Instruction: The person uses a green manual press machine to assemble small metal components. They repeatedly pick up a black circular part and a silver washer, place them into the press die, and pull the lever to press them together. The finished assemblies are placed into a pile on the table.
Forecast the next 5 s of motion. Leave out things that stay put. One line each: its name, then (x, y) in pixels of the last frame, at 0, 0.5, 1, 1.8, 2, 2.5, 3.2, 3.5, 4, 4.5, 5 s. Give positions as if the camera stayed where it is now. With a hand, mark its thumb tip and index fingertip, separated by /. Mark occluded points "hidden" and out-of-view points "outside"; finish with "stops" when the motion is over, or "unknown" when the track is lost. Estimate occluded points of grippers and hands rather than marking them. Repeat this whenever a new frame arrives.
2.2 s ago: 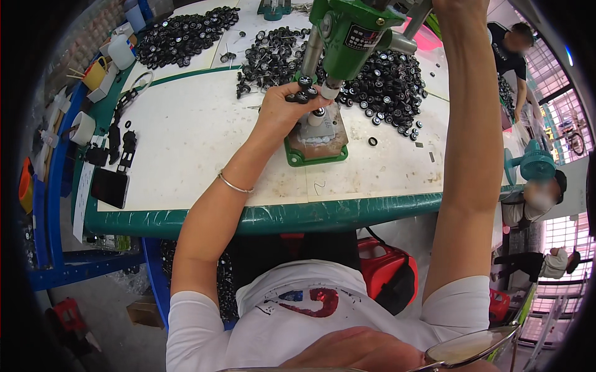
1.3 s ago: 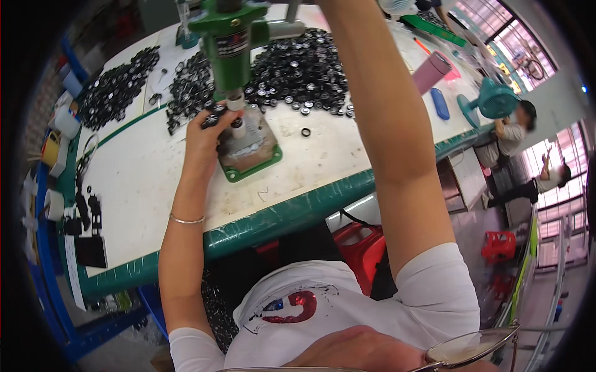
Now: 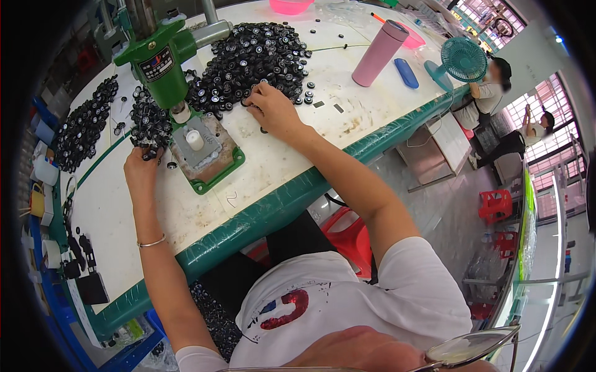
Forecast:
metal press lever: (210, 10) (210, 10) (210, 10) (210, 10) (210, 10) outside (209, 5) (190, 11) (195, 10) (164, 26) outside
bunch of black wheel-and-axle assemblies: (149, 152) (141, 151) (135, 144) (162, 139) (169, 135) (173, 130) (171, 132) (171, 134) (171, 132) (172, 133) (166, 138)
black toy wheel: (247, 101) (225, 101) (197, 102) (188, 138) (189, 139) (189, 139) (189, 139) (189, 139) (189, 139) (189, 139) hidden
left hand: (158, 150)/(148, 153) (151, 135)/(147, 140) (150, 134)/(147, 130) (182, 132)/(179, 130) (192, 130)/(187, 126) (198, 122)/(192, 117) (196, 125)/(189, 119) (195, 126)/(189, 122) (196, 126)/(190, 121) (197, 128)/(192, 125) (165, 125)/(169, 122)
right hand: (250, 110)/(249, 105) (254, 105)/(254, 102) (216, 88)/(211, 89) (195, 120)/(196, 128) (216, 90)/(209, 100) unknown

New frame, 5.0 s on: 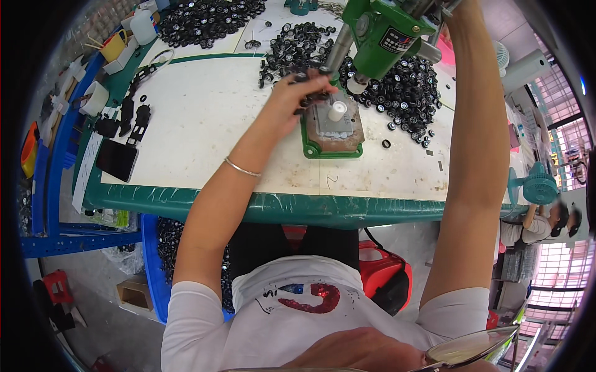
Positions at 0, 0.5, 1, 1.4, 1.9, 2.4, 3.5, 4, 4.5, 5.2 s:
metal press lever: (440, 25) (438, 25) (437, 25) (437, 25) (437, 25) (437, 25) (447, 37) (456, 47) (444, 32) (439, 24)
bunch of black wheel-and-axle assemblies: (312, 89) (286, 101) (278, 88) (284, 93) (294, 93) (320, 84) (316, 85) (315, 86) (316, 87) (269, 87)
black toy wheel: hidden hidden (394, 126) (385, 119) (337, 106) (338, 108) (338, 108) (338, 108) (338, 108) hidden
left hand: (322, 79)/(322, 79) (293, 116)/(285, 111) (298, 80)/(302, 77) (303, 90)/(305, 86) (314, 93)/(314, 92) (344, 101)/(339, 90) (345, 100)/(337, 88) (344, 103)/(338, 89) (345, 102)/(338, 93) (278, 96)/(268, 91)
right hand: outside (410, 92)/(407, 91) (386, 133)/(386, 129) (383, 118)/(380, 113) (336, 116)/(337, 103) (402, 76)/(395, 66) unknown

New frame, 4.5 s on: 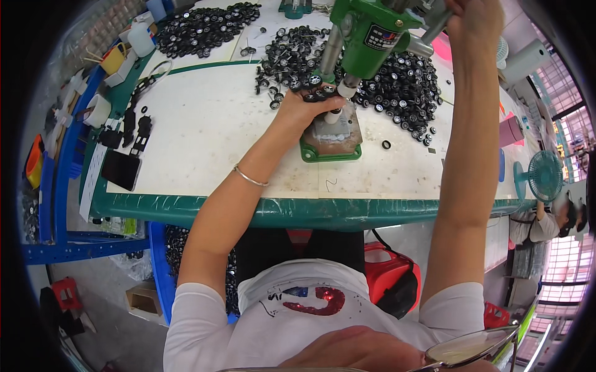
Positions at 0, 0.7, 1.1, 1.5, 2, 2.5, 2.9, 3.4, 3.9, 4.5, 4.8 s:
metal press lever: (437, 25) (432, 17) (432, 17) (432, 17) (432, 17) (432, 17) (432, 17) (429, 20) (427, 26) (435, 34) (435, 39)
bunch of black wheel-and-axle assemblies: (314, 89) (269, 91) (257, 93) (255, 88) (272, 86) (299, 89) (308, 84) (317, 86) (315, 88) (313, 86) (307, 89)
black toy wheel: hidden hidden hidden (384, 109) (366, 108) (342, 108) (336, 109) stops
left hand: (343, 104)/(337, 95) (278, 100)/(268, 95) (270, 103)/(267, 101) (268, 89)/(268, 84) (288, 85)/(289, 73) (319, 91)/(317, 87) (332, 95)/(329, 90) (345, 100)/(335, 95) (346, 101)/(339, 92) (342, 104)/(337, 92) (336, 104)/(331, 93)
right hand: outside (401, 84)/(399, 85) (371, 112)/(374, 106) (371, 109)/(372, 106) (376, 106)/(374, 103) (344, 100)/(338, 101) (349, 94)/(341, 96) outside outside unknown

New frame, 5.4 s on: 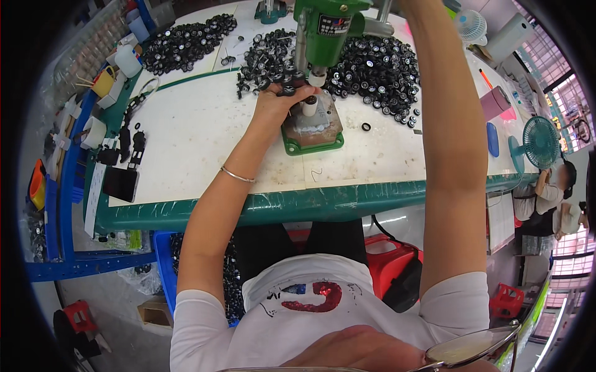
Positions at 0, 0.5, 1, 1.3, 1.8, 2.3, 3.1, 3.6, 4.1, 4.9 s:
metal press lever: (385, 9) (383, 13) outside outside outside outside (395, 2) (394, 8) (387, 11) outside
bunch of black wheel-and-axle assemblies: (284, 86) (197, 233) hidden hidden hidden hidden hidden hidden hidden hidden
black toy wheel: hidden hidden hidden (346, 99) (312, 93) (310, 101) (309, 102) (309, 102) (309, 102) hidden
small bunch of black wheels on axles: hidden hidden hidden (254, 87) (269, 93) (306, 85) (320, 86) (319, 89) (317, 94) (242, 94)
left hand: (312, 90)/(310, 85) (214, 260)/(209, 243) (222, 209)/(226, 192) (256, 92)/(254, 86) (266, 97)/(265, 93) (302, 94)/(302, 88) (323, 91)/(324, 86) (320, 94)/(321, 89) (319, 99)/(320, 89) (248, 94)/(242, 94)
right hand: outside (386, 9)/(377, 12) (345, 97)/(347, 93) (348, 104)/(346, 98) (320, 100)/(317, 90) (316, 111)/(314, 93) outside outside outside/(464, 1) outside

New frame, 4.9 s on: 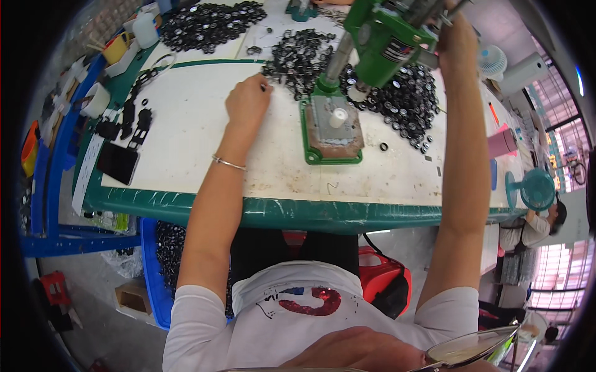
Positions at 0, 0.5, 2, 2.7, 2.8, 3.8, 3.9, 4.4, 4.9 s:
metal press lever: (441, 30) (440, 34) (440, 34) (446, 47) (447, 49) (445, 28) (437, 32) stops
small bunch of black wheels on axles: (264, 87) (266, 85) (328, 100) (326, 100) (326, 101) (274, 81) (277, 85) (275, 90) (269, 77)
black toy wheel: hidden (379, 105) (344, 114) (344, 114) (344, 114) hidden hidden hidden hidden
left hand: (270, 89)/(263, 87) (267, 90)/(260, 89) (352, 106)/(349, 103) (351, 106)/(353, 102) (352, 106)/(353, 102) (295, 77)/(290, 88) (296, 83)/(291, 91) (282, 96)/(283, 87) (277, 85)/(277, 79)
right hand: (452, 0)/(437, 3) (376, 111)/(379, 101) (447, 50)/(430, 42) outside/(489, 9) outside/(495, 14) (458, 6)/(448, 9) (449, 27)/(437, 25) (354, 119)/(355, 112) (355, 109)/(362, 106)

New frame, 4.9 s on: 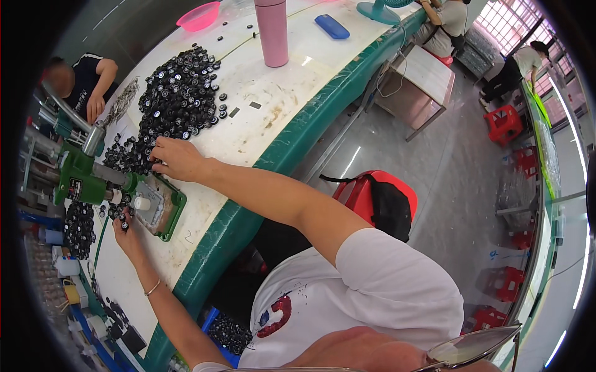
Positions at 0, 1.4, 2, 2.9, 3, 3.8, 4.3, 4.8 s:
metal press lever: (67, 110) (67, 110) (67, 110) (67, 110) (67, 110) (67, 110) (87, 118) (61, 192)
small bunch of black wheels on axles: (121, 216) (134, 220) (133, 221) (119, 229) (124, 224) (125, 202) stops
black toy wheel: (155, 162) (138, 191) (133, 209) stops
left hand: (128, 214)/(125, 209) (144, 215)/(142, 220) (141, 223)/(137, 227) (123, 223)/(125, 226) (129, 222)/(128, 226) (137, 193)/(133, 189) stops
right hand: (156, 172)/(157, 163) (152, 181)/(145, 174) (149, 197)/(140, 191) (176, 161)/(170, 158) (175, 162)/(170, 159) (71, 84)/(76, 90) unknown

